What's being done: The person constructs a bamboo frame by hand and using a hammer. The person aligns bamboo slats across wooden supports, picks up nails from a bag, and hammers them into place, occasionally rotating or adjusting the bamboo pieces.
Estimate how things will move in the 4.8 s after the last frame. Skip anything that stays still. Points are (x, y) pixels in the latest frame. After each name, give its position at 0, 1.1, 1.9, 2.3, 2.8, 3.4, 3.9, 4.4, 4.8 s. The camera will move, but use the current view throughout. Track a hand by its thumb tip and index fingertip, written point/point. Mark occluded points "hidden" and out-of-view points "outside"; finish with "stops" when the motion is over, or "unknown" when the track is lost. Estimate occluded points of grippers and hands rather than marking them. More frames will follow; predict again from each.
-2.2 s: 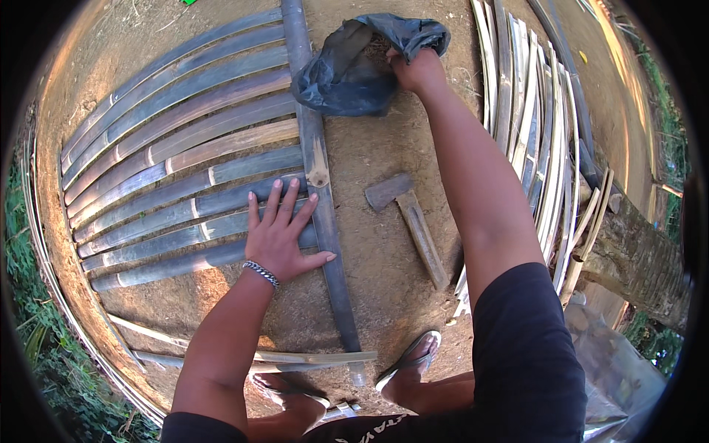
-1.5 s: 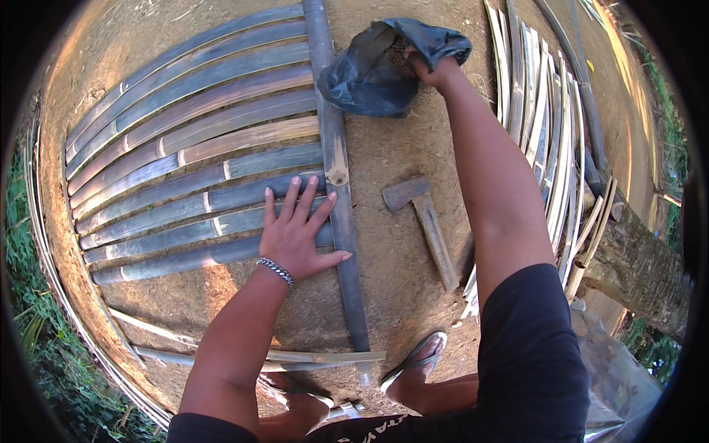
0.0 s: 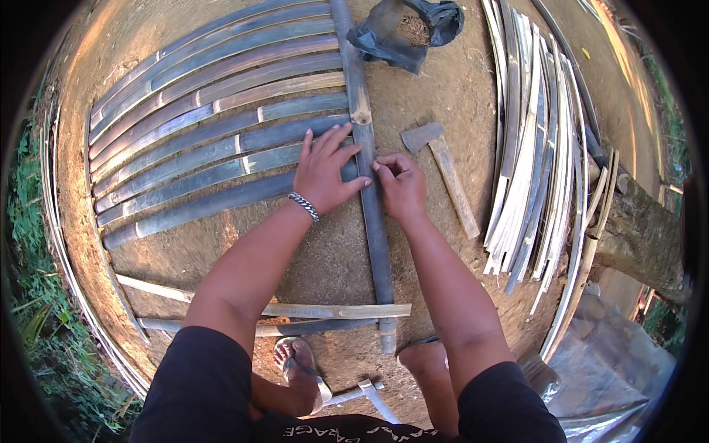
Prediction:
hatchet with wooden handle: (444, 168) (444, 168) (435, 183) (413, 196) (421, 201) (410, 197) (406, 211) (409, 212) (433, 215)
left hand: (366, 182)/(358, 146) (370, 170)/(366, 170) (369, 172)/(364, 173) (368, 172)/(365, 173) (371, 173)/(368, 173) (370, 172)/(365, 172) (376, 195)/(361, 135) (370, 205)/(357, 130) unknown
right hand: (376, 165)/(376, 163) (413, 174)/(422, 158) (423, 218)/(427, 205) (405, 244)/(415, 215) (411, 245)/(421, 216) (406, 243)/(414, 214) (408, 253)/(414, 226) (401, 254)/(410, 226) (406, 247)/(415, 222)

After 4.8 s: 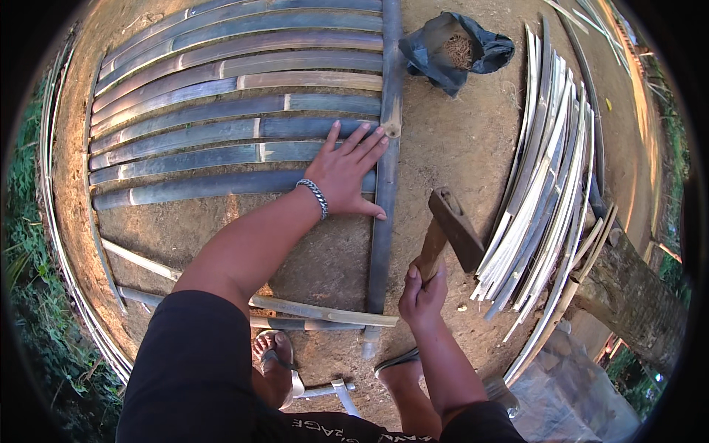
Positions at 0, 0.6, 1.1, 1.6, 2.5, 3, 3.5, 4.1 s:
hatchet with wooden handle: (439, 238) (436, 236) (410, 222) (435, 221) (427, 234) (409, 239) (392, 240) (398, 238)
right hand: (407, 265)/(420, 242) (411, 261)/(423, 237) (406, 256)/(418, 233) (419, 254)/(433, 229) (407, 256)/(406, 253) (391, 259)/(390, 258) (381, 262)/(380, 262) (378, 263)/(376, 262)

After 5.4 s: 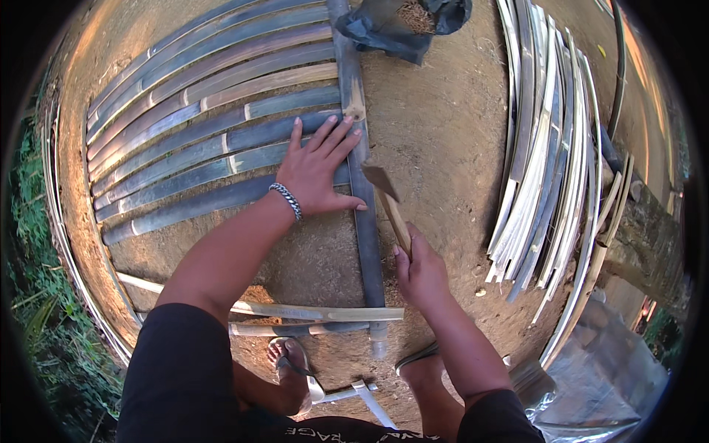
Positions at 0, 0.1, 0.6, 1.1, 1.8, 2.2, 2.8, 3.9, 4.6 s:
hatchet with wooden handle: (393, 216) (379, 209) (389, 204) (402, 208) (423, 240) (406, 202) (404, 201) (401, 192) (446, 181)
right hand: (395, 250)/(405, 221) (394, 250)/(399, 215) (407, 245)/(408, 208) (406, 252)/(411, 217) (413, 242)/(413, 215) (418, 234)/(419, 213) (422, 230)/(420, 212) (419, 229)/(421, 211) (410, 230)/(431, 196)

